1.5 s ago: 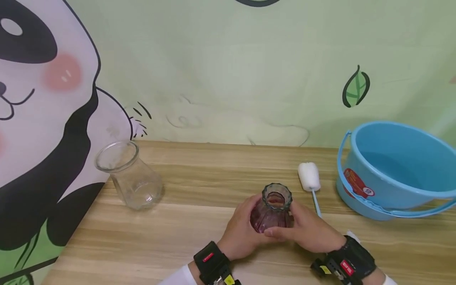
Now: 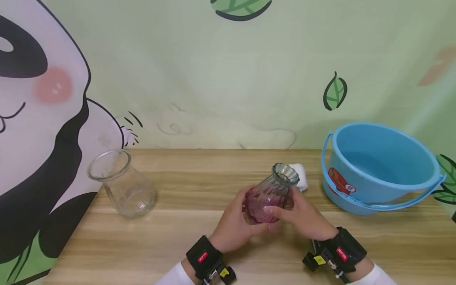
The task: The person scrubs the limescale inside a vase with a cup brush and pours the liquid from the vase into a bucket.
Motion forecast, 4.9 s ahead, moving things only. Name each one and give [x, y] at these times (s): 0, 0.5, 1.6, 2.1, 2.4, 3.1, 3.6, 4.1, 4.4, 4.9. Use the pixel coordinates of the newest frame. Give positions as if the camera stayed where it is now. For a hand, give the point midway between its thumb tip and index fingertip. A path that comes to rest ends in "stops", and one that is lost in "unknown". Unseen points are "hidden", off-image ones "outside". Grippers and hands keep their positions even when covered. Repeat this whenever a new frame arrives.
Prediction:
purple ribbed glass vase: [270, 196] [297, 163] [330, 138] [335, 134] [340, 132] [348, 131] [337, 135] [317, 148] [302, 158] [273, 176]
left hand: [260, 199] [277, 165] [311, 131] [323, 126] [331, 124] [341, 122] [325, 130] [296, 145] [284, 158] [267, 179]
right hand: [265, 188] [292, 157] [327, 139] [332, 138] [332, 140] [332, 141] [332, 139] [314, 144] [299, 150] [270, 167]

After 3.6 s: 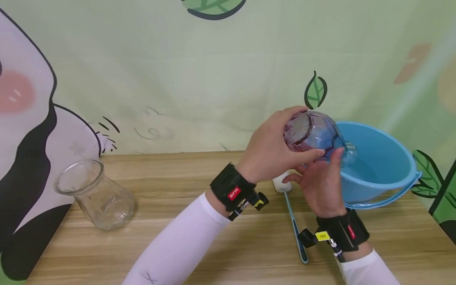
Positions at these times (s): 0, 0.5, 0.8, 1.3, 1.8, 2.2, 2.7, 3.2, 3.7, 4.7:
purple ribbed glass vase: [316, 137] [297, 150] [283, 160] [256, 179] [246, 188] [242, 187] [214, 172] [178, 164] [158, 164] [142, 162]
left hand: [304, 132] [276, 148] [265, 161] [250, 183] [243, 192] [239, 190] [216, 177] [183, 169] [162, 166] [139, 168]
right hand: [312, 141] [294, 146] [280, 152] [252, 170] [239, 180] [234, 181] [206, 169] [179, 162] [160, 161] [149, 160]

